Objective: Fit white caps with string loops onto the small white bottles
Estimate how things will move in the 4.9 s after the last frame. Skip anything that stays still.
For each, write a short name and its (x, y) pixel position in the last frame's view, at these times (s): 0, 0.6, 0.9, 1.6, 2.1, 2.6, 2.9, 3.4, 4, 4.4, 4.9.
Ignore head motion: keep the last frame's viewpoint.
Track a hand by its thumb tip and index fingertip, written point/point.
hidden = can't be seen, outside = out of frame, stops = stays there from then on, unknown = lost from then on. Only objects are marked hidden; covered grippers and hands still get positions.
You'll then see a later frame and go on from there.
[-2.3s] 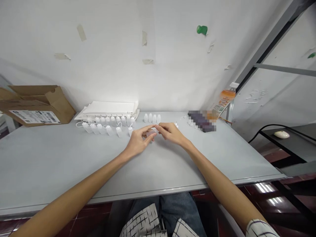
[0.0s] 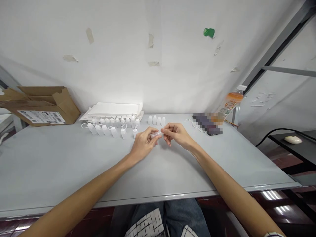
small translucent white bottle: (157, 135) (157, 133) (158, 134) (161, 135) (163, 135) (163, 136) (160, 131) stops
small white screw cap: (162, 133) (163, 130) (165, 131) (172, 126) (187, 131) (185, 133) (185, 133) (185, 133) hidden hidden hidden
thin white string loop: hidden hidden hidden hidden hidden hidden (192, 120) (173, 119) (161, 128) stops
left hand: (162, 136)/(158, 134) (161, 129)/(159, 134) (158, 128)/(158, 137) (162, 129)/(164, 139) (163, 133)/(161, 141) (163, 133)/(163, 141) (160, 130)/(161, 136) (163, 132)/(164, 133) (163, 132)/(163, 133) (162, 132)/(163, 132) (161, 132)/(160, 122)
right hand: (160, 129)/(163, 134) (162, 131)/(162, 132) (164, 134)/(162, 131) (173, 126)/(170, 125) (186, 132)/(190, 132) (197, 120)/(192, 117) (194, 120)/(191, 121) (177, 118)/(178, 119) (165, 126)/(165, 128) (164, 129)/(165, 130) (165, 132)/(165, 128)

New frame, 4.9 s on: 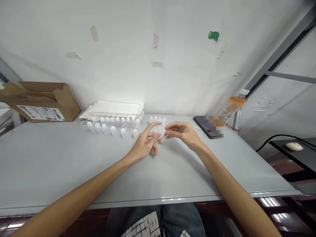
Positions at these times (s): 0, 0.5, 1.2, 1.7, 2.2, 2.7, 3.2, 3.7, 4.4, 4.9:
thin white string loop: (162, 130) (164, 132) (163, 131) (165, 134) (167, 135) (171, 136) (169, 136) (169, 135) (167, 136) (167, 135)
left hand: (162, 133)/(161, 124) (163, 134)/(167, 131) (160, 130)/(162, 130) (160, 132)/(162, 133) (161, 133)/(162, 134) (162, 133)/(161, 130) (163, 138)/(160, 138) (162, 140)/(163, 134) (164, 139)/(166, 137) (163, 140)/(165, 139)
right hand: (166, 134)/(166, 130) (166, 137)/(164, 133) (166, 135)/(163, 132) (166, 134)/(164, 138) (165, 135)/(162, 135) (163, 137)/(163, 136) (163, 138)/(164, 136) (164, 136)/(162, 134) (166, 138)/(163, 138) (164, 137)/(165, 138)

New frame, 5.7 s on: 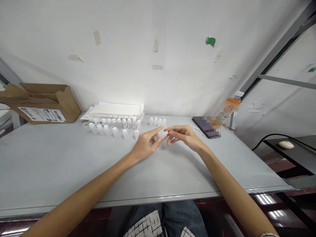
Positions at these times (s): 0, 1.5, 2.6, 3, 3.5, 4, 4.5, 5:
small translucent white bottle: (161, 134) (163, 141) (159, 143) (158, 142) (158, 142) (158, 141) (159, 141) (160, 137)
left hand: (164, 138)/(165, 129) (168, 143)/(164, 139) (165, 144)/(165, 140) (164, 144)/(165, 139) (164, 142)/(166, 138) (164, 142)/(166, 139) (162, 141)/(165, 138) (162, 138)/(166, 131)
right hand: (169, 132)/(163, 132) (168, 139)/(166, 139) (164, 139)/(168, 144) (164, 139)/(168, 144) (164, 137)/(171, 146) (164, 136)/(168, 143) (163, 137)/(168, 145) (173, 126)/(171, 126)

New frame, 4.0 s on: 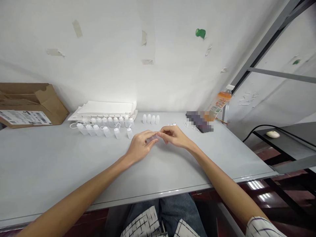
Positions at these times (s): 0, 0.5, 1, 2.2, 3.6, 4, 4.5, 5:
small translucent white bottle: (152, 138) (153, 139) (151, 134) (151, 135) (151, 140) (149, 135) (136, 129) (127, 134)
small white screw cap: (158, 134) (157, 133) (157, 131) (156, 133) (156, 137) (157, 131) (145, 119) (135, 124)
thin white string loop: hidden (161, 131) (164, 127) (159, 130) (159, 136) (159, 130) (147, 118) hidden
left hand: (157, 139)/(159, 137) (156, 138)/(159, 136) (155, 136)/(159, 129) (155, 135)/(157, 132) (156, 139)/(159, 136) (158, 133)/(160, 128) (122, 108)/(126, 113) (111, 103)/(116, 111)
right hand: (156, 134)/(161, 140) (156, 134)/(161, 142) (166, 123)/(164, 123) (160, 130)/(158, 131) (159, 136)/(157, 136) (161, 130)/(159, 130) (150, 121)/(149, 124) (136, 124)/(134, 126)

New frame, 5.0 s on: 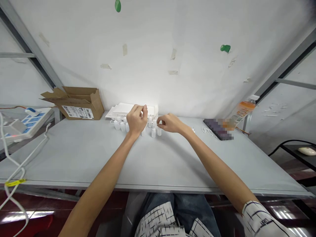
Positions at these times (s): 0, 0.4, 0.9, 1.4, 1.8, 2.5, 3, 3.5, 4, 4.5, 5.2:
small translucent white bottle: (181, 121) (181, 121) (186, 125) (185, 132) (175, 135) (176, 140) (176, 137) (176, 135) (175, 136) (175, 135) (170, 138)
thin white string loop: hidden hidden hidden hidden hidden (204, 130) (188, 124) (184, 130) (182, 133) (184, 134) (179, 137)
left hand: (146, 106)/(147, 112) (162, 117)/(163, 128) (182, 142)/(177, 145) (183, 142)/(178, 131) (178, 138)/(177, 135) (178, 144)/(178, 140) (178, 141)/(179, 137) (176, 138)/(179, 136) (176, 138)/(179, 136) (176, 134)/(179, 138) (174, 135)/(174, 141)
right hand: (161, 125)/(158, 126) (181, 115)/(179, 114) (189, 122)/(189, 123) (191, 130)/(190, 131) (207, 120)/(205, 121) (207, 133)/(205, 133) (191, 128)/(190, 129) (185, 131)/(182, 133) (184, 134)/(180, 132) (182, 136)/(179, 135) (178, 138)/(176, 138)

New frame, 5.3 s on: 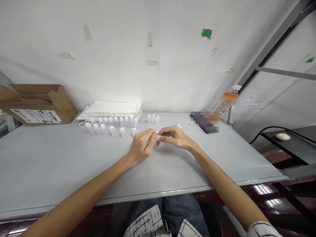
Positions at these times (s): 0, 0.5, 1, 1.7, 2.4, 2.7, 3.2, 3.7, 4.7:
small translucent white bottle: (155, 138) (154, 132) (157, 129) (159, 131) (157, 129) (157, 130) (157, 132) (157, 130) (157, 133)
thin white string loop: (160, 136) (163, 130) (167, 128) (166, 127) (162, 127) (165, 129) (163, 133) (163, 128) (161, 132)
left hand: (154, 134)/(155, 142) (154, 130)/(157, 131) (156, 129)/(160, 132) (158, 132)/(161, 129) (159, 128)/(161, 126) (160, 131)/(163, 130) (158, 133)/(164, 130) (158, 132)/(163, 125) (157, 133)/(162, 132)
right hand: (157, 138)/(156, 141) (160, 133)/(158, 134) (161, 131)/(157, 130) (163, 130)/(162, 130) (163, 129)/(161, 126) (162, 130)/(160, 129) (162, 130)/(162, 130) (164, 129)/(161, 124) (160, 133)/(156, 134)

